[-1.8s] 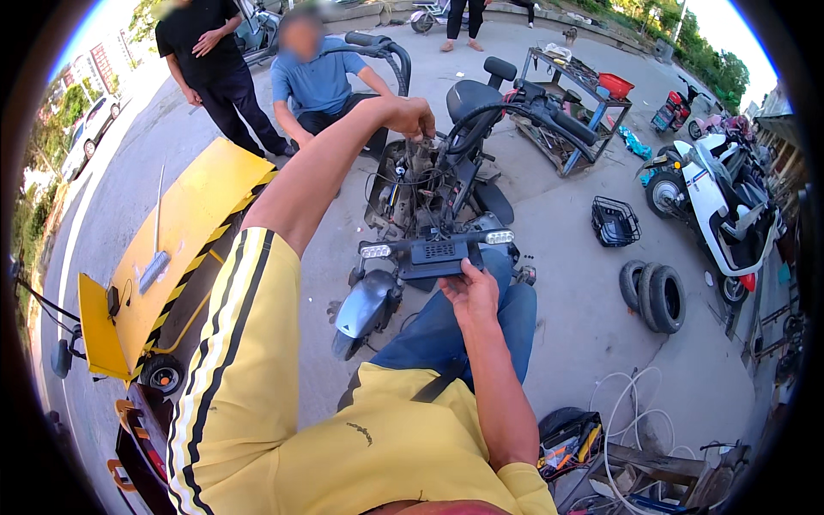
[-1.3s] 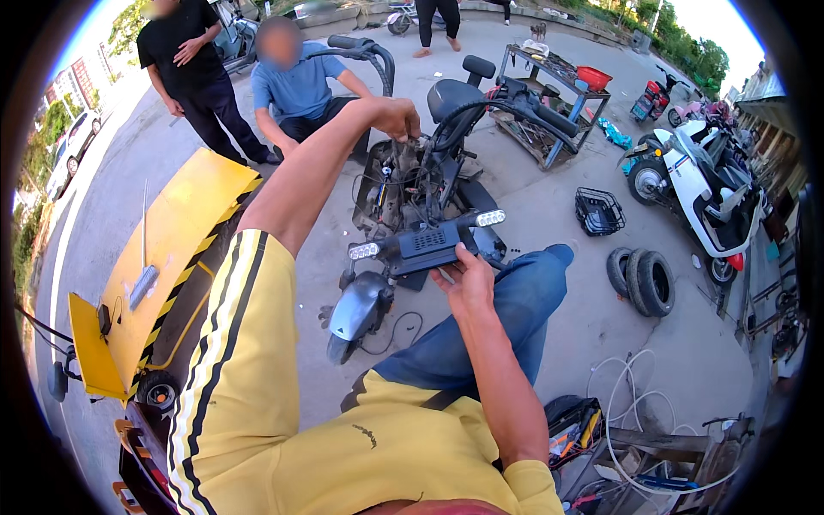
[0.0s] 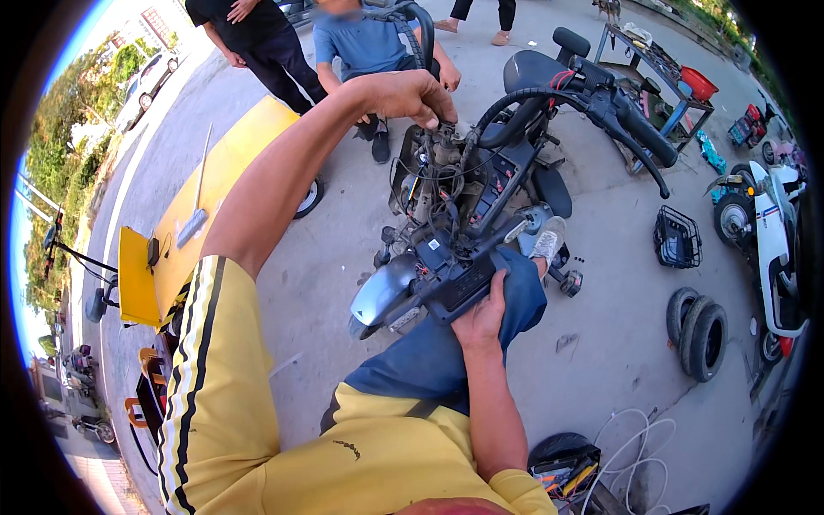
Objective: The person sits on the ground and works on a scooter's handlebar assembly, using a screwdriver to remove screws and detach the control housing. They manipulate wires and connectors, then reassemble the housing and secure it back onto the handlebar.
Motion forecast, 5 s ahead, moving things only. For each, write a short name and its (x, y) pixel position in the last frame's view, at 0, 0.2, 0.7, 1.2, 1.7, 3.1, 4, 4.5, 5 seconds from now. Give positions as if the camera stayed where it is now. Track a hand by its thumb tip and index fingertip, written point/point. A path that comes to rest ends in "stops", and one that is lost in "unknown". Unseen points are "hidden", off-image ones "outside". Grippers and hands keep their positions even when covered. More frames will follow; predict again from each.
small black vented cover plate: (463, 288) (461, 289) (452, 292) (465, 285) (463, 284) (449, 283) stops
small black bracket piece: hidden hidden (451, 129) (455, 117) (452, 264) hidden hidden hidden hidden
left hand: (434, 124)/(455, 119) (433, 127)/(455, 121) (438, 130)/(459, 127) (441, 127)/(460, 107) (444, 265)/(450, 246) (443, 294)/(439, 267) (441, 298)/(433, 268) (445, 297)/(436, 273) (447, 294)/(441, 272)
right hand: (502, 269)/(473, 253) (501, 274)/(473, 257) (494, 280)/(467, 260) (504, 277)/(480, 256) (496, 278)/(464, 257) (470, 274)/(462, 260) (468, 277)/(464, 258) stops

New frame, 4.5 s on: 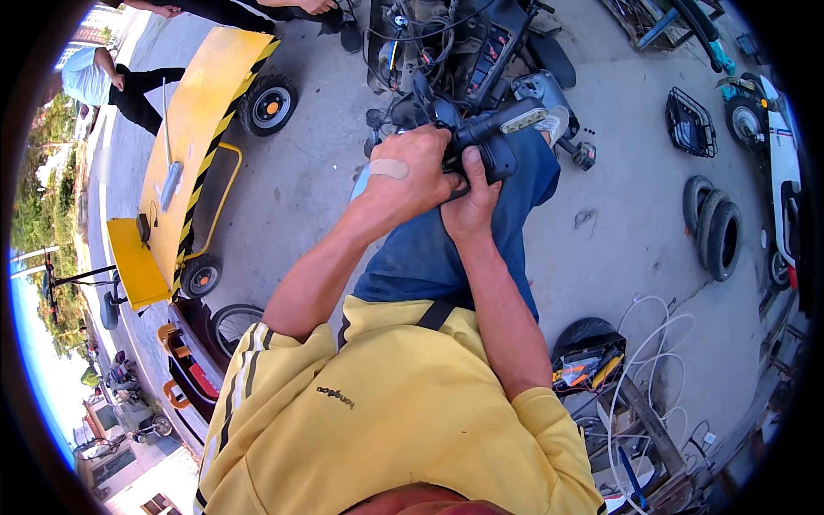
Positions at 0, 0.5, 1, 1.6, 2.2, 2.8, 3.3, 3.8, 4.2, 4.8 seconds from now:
black plastic housing with LED light bar: (469, 142) (470, 142) (472, 156) (465, 158) (470, 157) (471, 155) (465, 155) stops
small black vented cover plate: (455, 160) (449, 162) (427, 275) (428, 268) stops
small black bracket piece: hidden hidden (412, 280) (382, 205) (423, 159) (437, 159) (434, 133) (451, 145) (441, 150) (416, 129)
left hand: (453, 177)/(438, 151) (454, 173)/(443, 147) (425, 283)/(427, 265) (402, 214)/(404, 197) (436, 161)/(437, 149) (445, 157)/(446, 146) (432, 151)/(435, 130) (450, 155)/(445, 142) (447, 149)/(441, 141) (422, 127)/(422, 109)
right hand: (468, 152)/(468, 133) (473, 157)/(466, 135) (520, 140)/(484, 120) (513, 144)/(474, 123) (512, 145)/(467, 125) (508, 144)/(470, 127) (503, 142)/(468, 124) (501, 143)/(469, 127) (501, 143)/(469, 126) (504, 143)/(468, 120)

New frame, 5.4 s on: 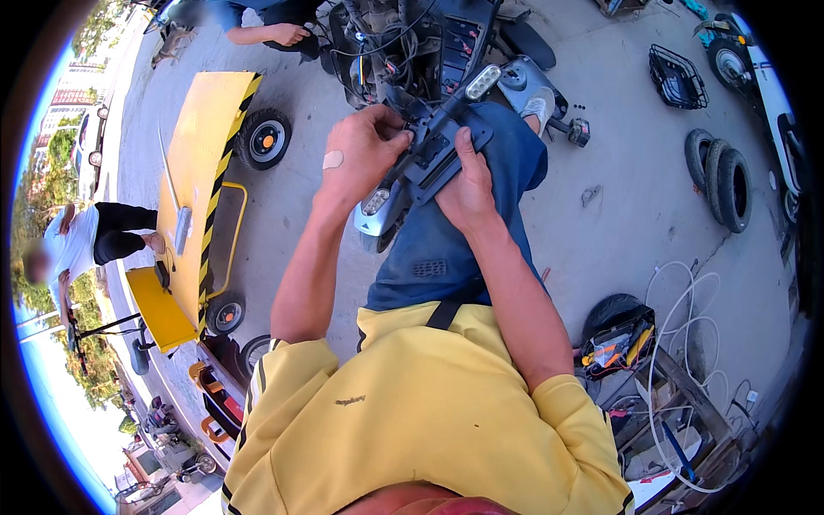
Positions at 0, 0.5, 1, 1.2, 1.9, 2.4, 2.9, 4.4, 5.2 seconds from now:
black plastic housing with LED light bar: (436, 148) (432, 143) (444, 148) (451, 139) (455, 143) (454, 151) (458, 150) (463, 154) (454, 148)
small black bracket piece: (399, 133) (370, 119) (401, 171) (432, 178) (451, 174) (461, 173) (459, 176) (463, 188) (406, 193)
left hand: (404, 136)/(394, 125) (377, 121)/(371, 114) (418, 166)/(433, 154) (434, 176)/(446, 164) (446, 180)/(445, 166) (447, 191)/(454, 180) (445, 183)/(443, 176) (455, 218)/(457, 201) (419, 202)/(406, 180)
right hand: (469, 126)/(433, 119) (468, 123)/(434, 119) (474, 128)/(439, 120) (477, 129)/(441, 121) (493, 135)/(453, 126) (502, 139)/(463, 129) (501, 140)/(464, 126) (506, 132)/(467, 121) (488, 131)/(449, 125)

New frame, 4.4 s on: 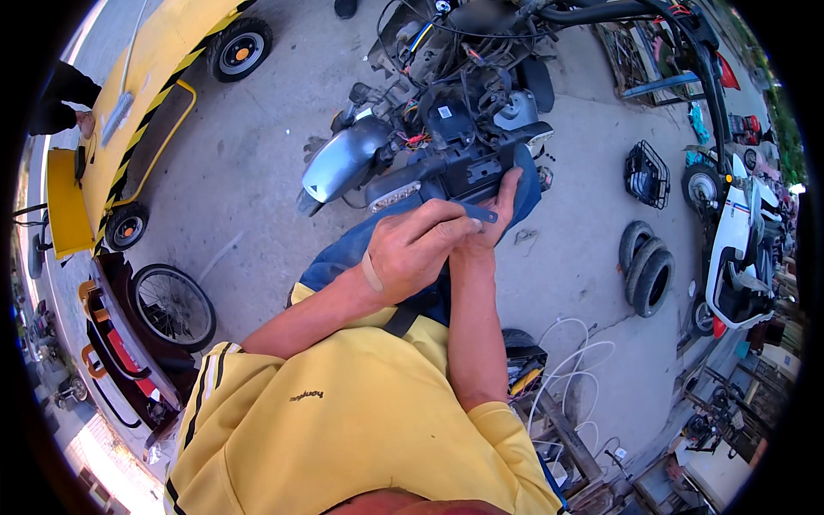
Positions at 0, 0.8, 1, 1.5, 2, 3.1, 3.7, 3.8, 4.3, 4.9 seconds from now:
small black bracket piece: (478, 212) (422, 192) (430, 184) (438, 174) (436, 167) (403, 141) (403, 133) (408, 131) (403, 133) (401, 135)
left hand: (452, 234)/(471, 224) (428, 206)/(429, 180) (428, 198)/(430, 168) (433, 189)/(434, 159) (433, 179)/(438, 155) (395, 140)/(401, 131) (393, 130)/(402, 119) (392, 129)/(401, 117) (394, 135)/(405, 109) (393, 137)/(403, 112)
right hand: (520, 171)/(489, 142) (508, 163)/(470, 136) (508, 164)/(474, 137) (502, 165)/(470, 138) (504, 163)/(474, 133) (505, 165)/(473, 131) (512, 170)/(483, 136) (512, 170)/(483, 136) unknown

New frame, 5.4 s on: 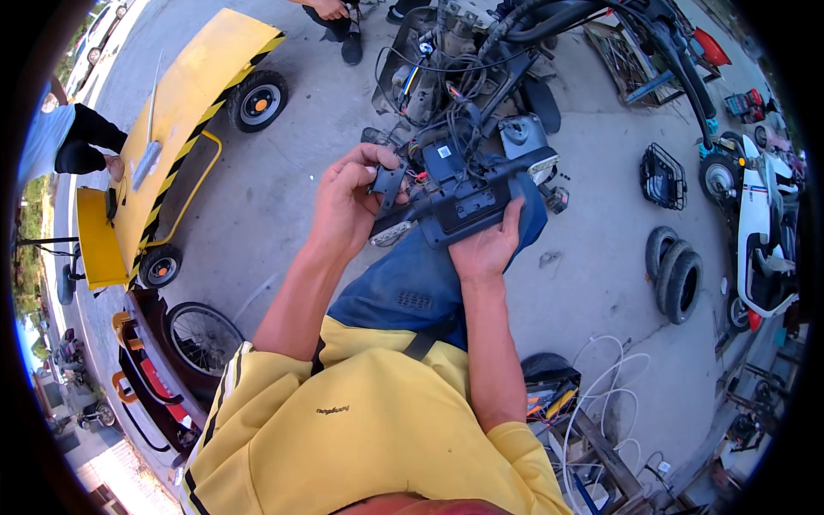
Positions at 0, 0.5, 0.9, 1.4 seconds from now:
small black bracket piece: (389, 184) (439, 361) (458, 337) (480, 306)
left hand: (368, 171)/(388, 164) (421, 391)/(417, 387) (478, 341)/(467, 345) (478, 319)/(473, 329)
right hand: (521, 197)/(492, 168) (531, 196)/(495, 160) (539, 197)/(506, 161) (544, 199)/(511, 160)

